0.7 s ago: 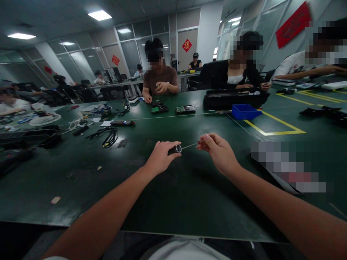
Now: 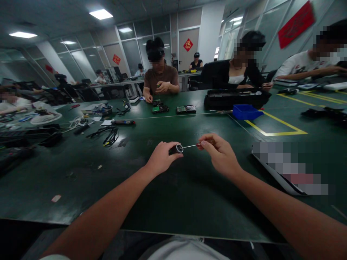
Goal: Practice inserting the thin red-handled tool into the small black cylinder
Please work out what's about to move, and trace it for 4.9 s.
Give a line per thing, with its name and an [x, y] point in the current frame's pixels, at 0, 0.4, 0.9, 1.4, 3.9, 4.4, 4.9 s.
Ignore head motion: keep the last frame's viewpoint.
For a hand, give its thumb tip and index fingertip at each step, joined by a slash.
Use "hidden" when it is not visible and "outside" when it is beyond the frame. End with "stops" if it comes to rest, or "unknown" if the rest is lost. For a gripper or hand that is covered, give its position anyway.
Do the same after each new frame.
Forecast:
small black cylinder with silver rim: [176, 149] [176, 150] [174, 148] [172, 152] hidden hidden [55, 148]
small round black end cap: [179, 148] [180, 149] [180, 161] [180, 161] hidden hidden hidden
right hand: [201, 141]/[198, 142] [202, 138]/[200, 140] [206, 133]/[203, 138] [209, 132]/[205, 136] [207, 133]/[203, 137] stops

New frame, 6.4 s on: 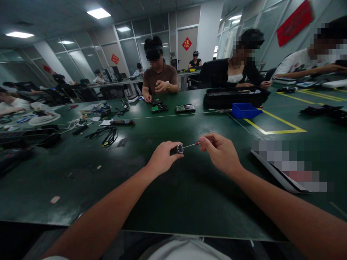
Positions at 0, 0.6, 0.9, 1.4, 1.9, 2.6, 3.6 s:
small black cylinder with silver rim: [177, 149] [176, 148] [176, 149] [174, 147] [177, 156] [140, 136] [28, 167]
left hand: [183, 155]/[183, 146] [182, 154]/[182, 144] [181, 154]/[182, 144] [179, 151]/[179, 142] [183, 160]/[181, 156] [142, 130]/[146, 129] [36, 162]/[35, 158]
right hand: [200, 138]/[199, 143] [201, 138]/[200, 138] [206, 132]/[204, 137] stops

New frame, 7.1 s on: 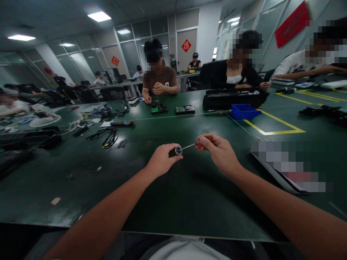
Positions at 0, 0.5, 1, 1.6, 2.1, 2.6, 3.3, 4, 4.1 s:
thin red-handled screwdriver: [195, 144] [195, 144] [195, 147] [195, 147] [197, 142] [196, 144] [201, 140] stops
small black cylinder with silver rim: [175, 152] [175, 151] [175, 152] [175, 151] [174, 150] [176, 152] [172, 147] [190, 159] [193, 161]
small round black end cap: [179, 151] [179, 150] [179, 151] [178, 150] [178, 149] [180, 153] [196, 163] stops
left hand: [182, 157]/[182, 151] [183, 157]/[181, 148] [182, 158]/[181, 148] [181, 157]/[180, 148] [180, 155]/[180, 145] [182, 159]/[182, 148] [178, 151]/[178, 144] [199, 164]/[197, 157] [200, 166]/[198, 159]
right hand: [200, 137]/[196, 140] [199, 137]/[196, 141] [199, 139]/[195, 146] [199, 140]/[198, 140] [205, 133]/[203, 138] [200, 137]/[197, 141] [207, 133]/[204, 137] stops

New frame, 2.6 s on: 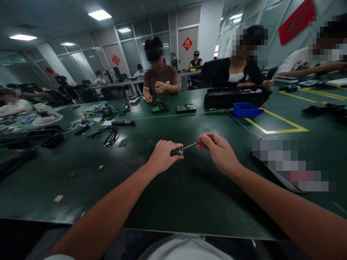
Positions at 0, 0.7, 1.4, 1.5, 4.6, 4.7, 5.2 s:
thin red-handled screwdriver: [197, 143] [203, 139] [204, 138] [204, 137] [198, 144] [198, 144] [194, 152]
small black cylinder with silver rim: [177, 151] [173, 146] [191, 158] [195, 160] hidden [60, 147] [156, 137]
small round black end cap: [181, 152] [198, 162] [199, 162] [199, 162] hidden hidden [158, 137]
left hand: [183, 157]/[183, 147] [179, 150]/[179, 142] [200, 163]/[198, 156] [201, 165]/[199, 158] unknown
right hand: [202, 135]/[199, 139] [208, 132]/[205, 136] [210, 130]/[207, 135] [210, 131]/[206, 135] [201, 136]/[198, 140] [201, 137]/[198, 141] [193, 145]/[194, 149]

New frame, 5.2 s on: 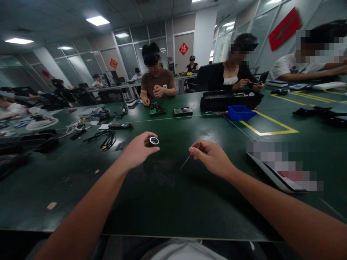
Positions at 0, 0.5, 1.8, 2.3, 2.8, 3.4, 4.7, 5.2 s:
thin red-handled screwdriver: [190, 155] [194, 145] [193, 148] [195, 144] [193, 145] [193, 149] stops
small black cylinder with silver rim: [152, 141] [173, 153] stops
small round black end cap: [155, 140] [176, 152] [177, 152] [177, 152] [176, 152] [177, 153] [177, 154] [175, 152]
left hand: [160, 149]/[159, 139] [177, 159]/[180, 149] [178, 159]/[180, 148] [177, 158]/[180, 147] [177, 158]/[180, 147] [177, 159]/[180, 148] [178, 160]/[181, 149] [176, 158]/[178, 148]
right hand: [189, 148]/[190, 152] [199, 138]/[196, 140] [197, 141]/[195, 142] [201, 134]/[199, 139] [197, 138]/[194, 142] [196, 141]/[195, 146] [195, 142]/[193, 149] [194, 143]/[192, 146]

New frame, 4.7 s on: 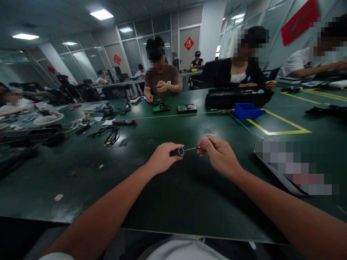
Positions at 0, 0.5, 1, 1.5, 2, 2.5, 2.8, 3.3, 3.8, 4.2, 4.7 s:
right hand: [200, 140]/[198, 147] [199, 141]/[197, 144] [205, 133]/[204, 137] [198, 140]/[198, 145] [201, 140]/[198, 143] [207, 132]/[205, 137] [203, 135]/[200, 139] [199, 141]/[197, 146] [207, 132]/[203, 138] [206, 134]/[203, 138] [201, 138]/[199, 142]

